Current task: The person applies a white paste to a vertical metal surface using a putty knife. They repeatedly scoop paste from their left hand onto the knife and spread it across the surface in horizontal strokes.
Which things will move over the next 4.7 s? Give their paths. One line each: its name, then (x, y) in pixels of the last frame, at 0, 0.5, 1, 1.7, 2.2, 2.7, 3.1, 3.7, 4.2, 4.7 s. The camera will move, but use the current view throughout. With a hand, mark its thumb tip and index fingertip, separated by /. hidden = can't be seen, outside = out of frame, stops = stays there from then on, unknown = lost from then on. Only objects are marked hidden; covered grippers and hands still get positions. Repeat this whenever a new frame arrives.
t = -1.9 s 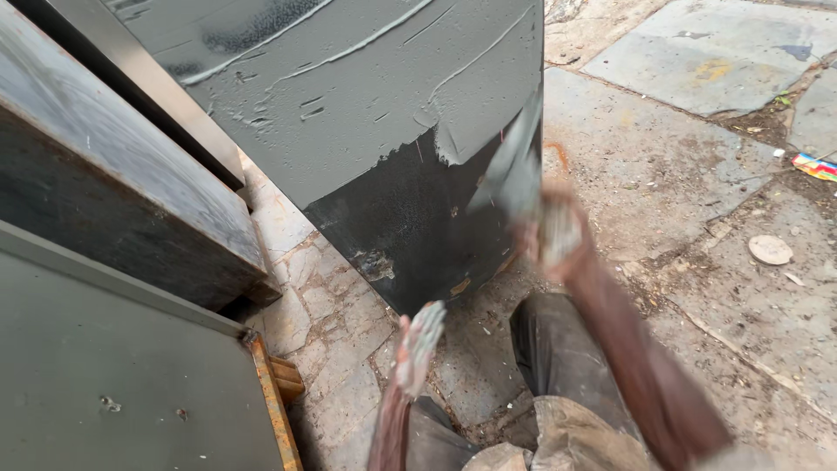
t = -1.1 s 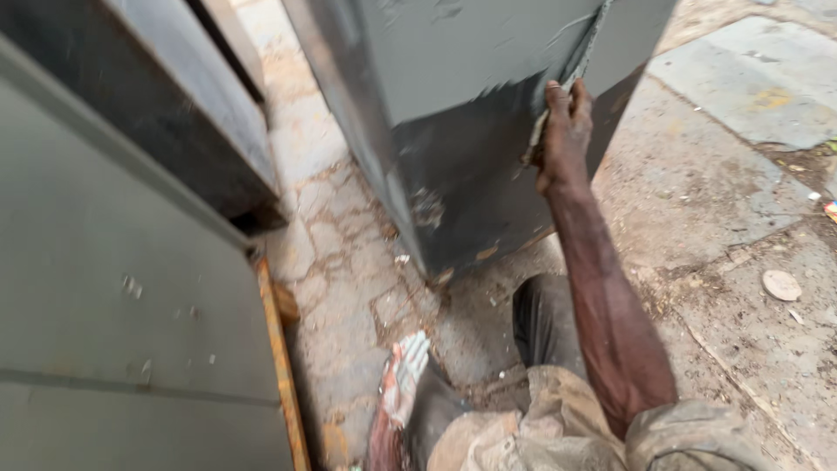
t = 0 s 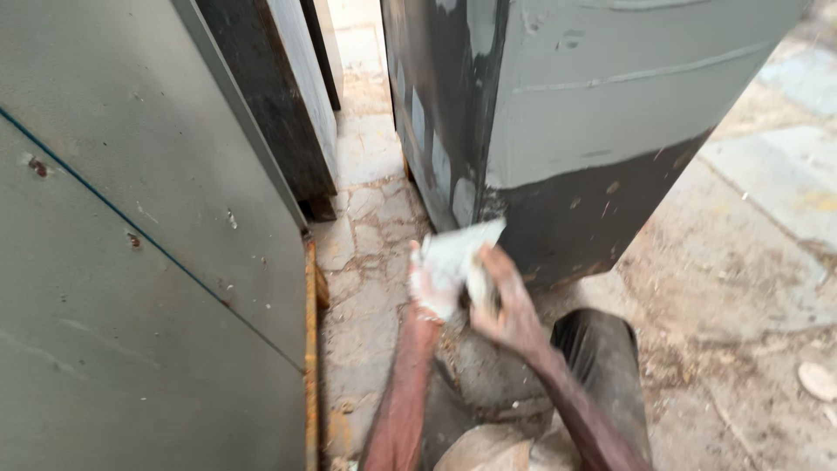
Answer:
wide putty knife: (468, 259) (516, 305) outside outside outside (665, 50) (528, 124) (495, 301) (554, 291) (562, 317)
left hand: (414, 252)/(447, 245) (410, 244)/(438, 221) (436, 280)/(456, 275) (420, 303)/(439, 301) (419, 300)/(441, 294) (429, 277)/(451, 267) (409, 177)/(443, 162) (419, 261)/(467, 231) (494, 223)/(567, 234) (493, 223)/(536, 215)
right hand: (474, 303)/(482, 249) (534, 343)/(524, 300) outside outside outside (683, 18)/(646, 55) (569, 122)/(519, 141) (524, 354)/(507, 299) (571, 301)/(550, 291) (594, 320)/(574, 322)

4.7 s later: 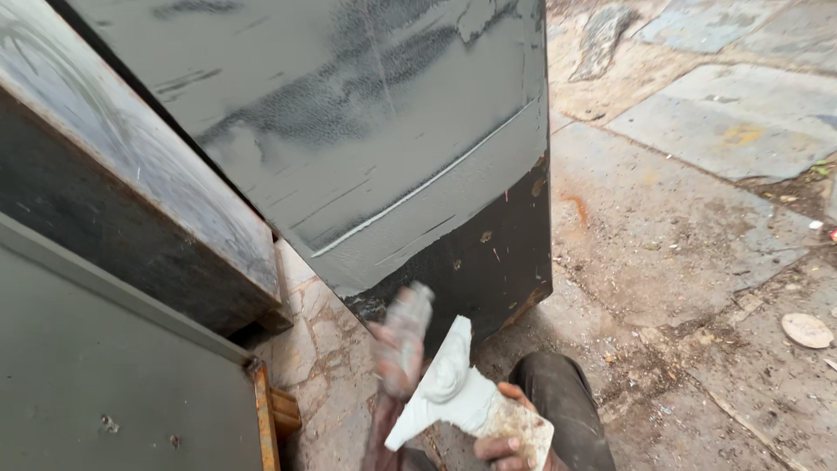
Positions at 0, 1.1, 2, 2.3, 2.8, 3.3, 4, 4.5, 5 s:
wide putty knife: (463, 399) (455, 392) (535, 120) outside outside (540, 149) (493, 262) outside (492, 71)
left hand: (366, 326)/(411, 298) (368, 367)/(404, 337) (400, 372)/(433, 366) (409, 387)/(439, 385) (424, 388)/(454, 387) (430, 335)/(464, 319) (357, 282)/(396, 248) (374, 371)/(405, 352) (384, 397)/(415, 383)
right hand: (500, 387)/(472, 404) (491, 447)/(467, 398) (545, 182)/(549, 130) (539, 57)/outside (533, 60)/outside (544, 194)/(553, 148) (513, 298)/(504, 252) (503, 42)/outside (514, 130)/(508, 69)

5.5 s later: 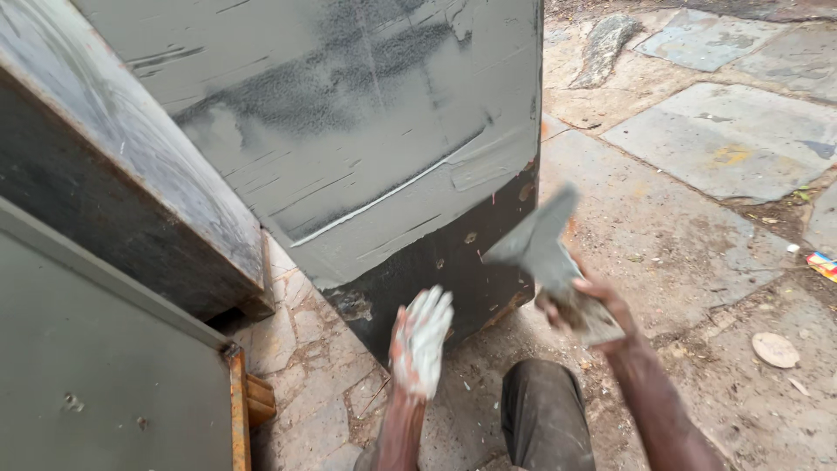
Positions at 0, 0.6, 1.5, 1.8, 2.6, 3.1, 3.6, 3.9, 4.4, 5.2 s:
wide putty knife: (552, 262) (425, 381) (542, 331) (547, 317) outside (528, 67) (563, 298) (463, 367) (521, 324) (525, 119)
left hand: (398, 315)/(428, 295) (353, 344)/(387, 316) (358, 360)/(402, 333) (369, 370)/(408, 347) (366, 376)/(405, 358) (382, 379)/(418, 363) (414, 316)/(460, 300) (392, 326)/(440, 300) (346, 343)/(386, 317) (370, 381)/(406, 362)
right hand: (572, 285)/(548, 254) (462, 432)/(434, 381) (567, 341)/(534, 344) (568, 318)/(547, 315) (528, 56)/outside (549, 129)/(548, 70) (592, 328)/(556, 307) (476, 391)/(469, 348) (520, 345)/(518, 321) (545, 183)/(549, 113)

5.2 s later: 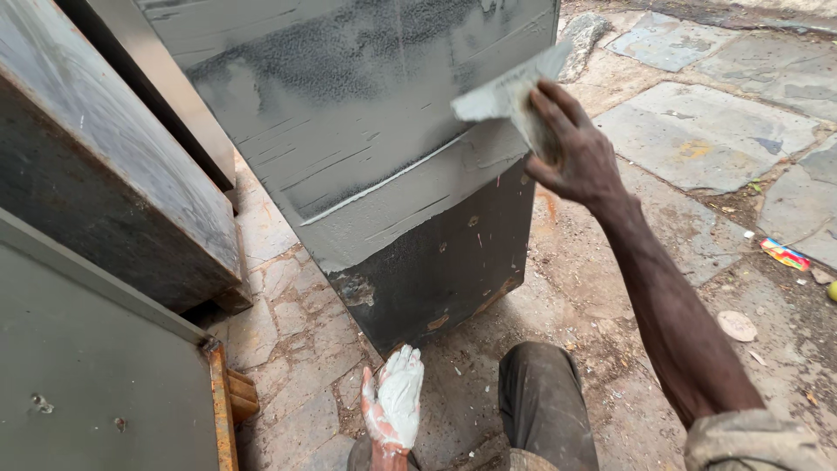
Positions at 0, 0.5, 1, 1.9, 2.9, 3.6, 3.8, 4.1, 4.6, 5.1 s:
wide putty knife: (517, 99) (498, 67) (571, 216) (473, 346) (461, 396) (434, 376) (456, 371) (441, 405) (532, 244) (526, 184)
left hand: (365, 369)/(399, 348) (368, 384)/(399, 365) (390, 326)/(423, 306) (357, 331)/(403, 309) (369, 317)/(421, 316) (350, 352)/(389, 326) (350, 334)/(389, 314) (374, 312)/(430, 314) (378, 374)/(411, 368) (379, 417)/(411, 408)
right hand: (535, 162)/(540, 93) (521, 124)/(525, 54) (576, 249)/(560, 211) (482, 365)/(475, 339) (506, 381)/(468, 399) (458, 426)/(440, 379) (478, 410)/(465, 370) (461, 431)/(444, 399) (538, 252)/(531, 241) (521, 202)/(534, 184)

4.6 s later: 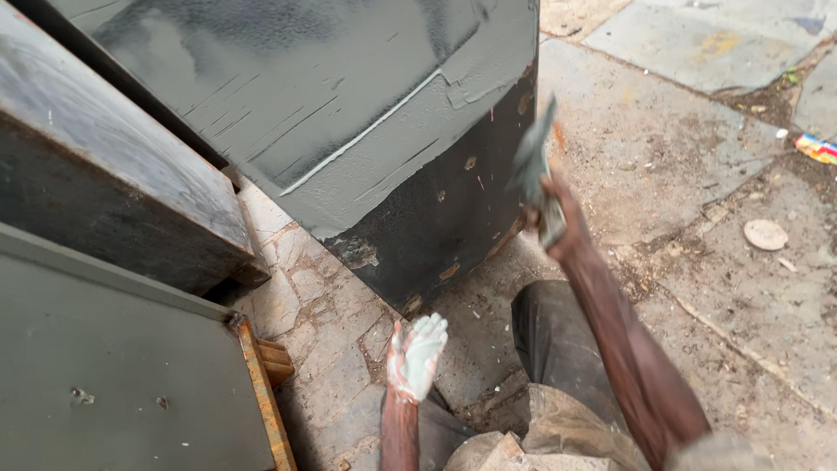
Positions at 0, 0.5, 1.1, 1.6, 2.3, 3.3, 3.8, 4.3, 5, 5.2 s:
wide putty knife: (540, 177) (530, 110) (502, 154) (407, 226) (355, 264) (454, 333) (516, 234) (541, 115) (375, 250) (351, 258)
left hand: (395, 324)/(427, 315) (401, 363)/(431, 352) (391, 391)/(420, 376) (323, 448)/(353, 419) (280, 433)/(312, 394) (365, 307)/(423, 281) (416, 321)/(434, 307) (385, 386)/(403, 371) outside/(364, 449) outside/(353, 456)
right hand: (547, 184)/(540, 174) (525, 131)/(539, 110) (490, 165)/(514, 149) (377, 240)/(426, 220) (310, 295)/(369, 259) (470, 354)/(457, 322) (538, 241)/(514, 240) (538, 124)/(554, 101) (339, 271)/(396, 240) (304, 272)/(375, 241)

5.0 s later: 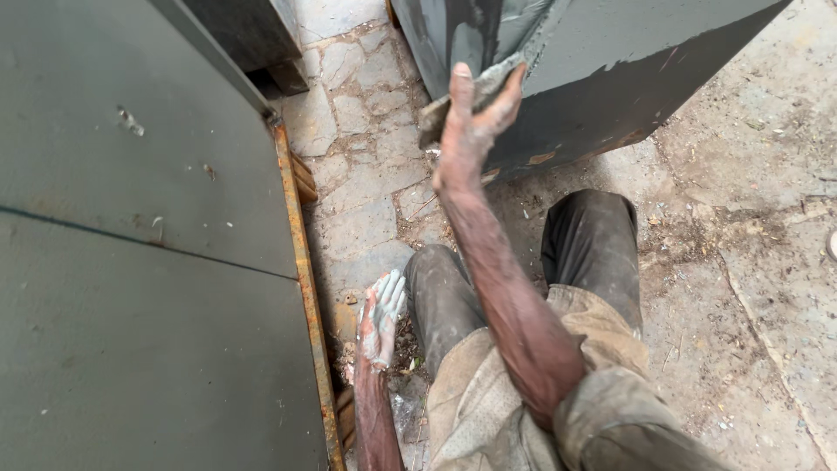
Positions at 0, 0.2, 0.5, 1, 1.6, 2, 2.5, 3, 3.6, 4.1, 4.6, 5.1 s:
wide putty knife: (504, 68) (473, 67) (446, 86) (467, 217) (774, 50) outside outside outside (526, 93) (513, 204) (592, 183) outside
left hand: (368, 292)/(386, 276) (360, 295)/(376, 277) (349, 246)/(366, 228) (394, 182)/(446, 155) (451, 181)/(437, 164) (453, 185)/(434, 172) (445, 201)/(432, 192) (446, 202)/(437, 193) (377, 120)/(429, 94) (398, 175)/(456, 129) (431, 140)/(523, 152) (442, 188)/(494, 178)
right hand: (464, 75)/(521, 69) (422, 59)/(501, 60) (392, 118)/(465, 87) (487, 274)/(472, 216) (776, 41)/(747, 32) outside outside outside (585, 120)/(552, 130) (537, 264)/(517, 203) (640, 196)/(606, 177) outside

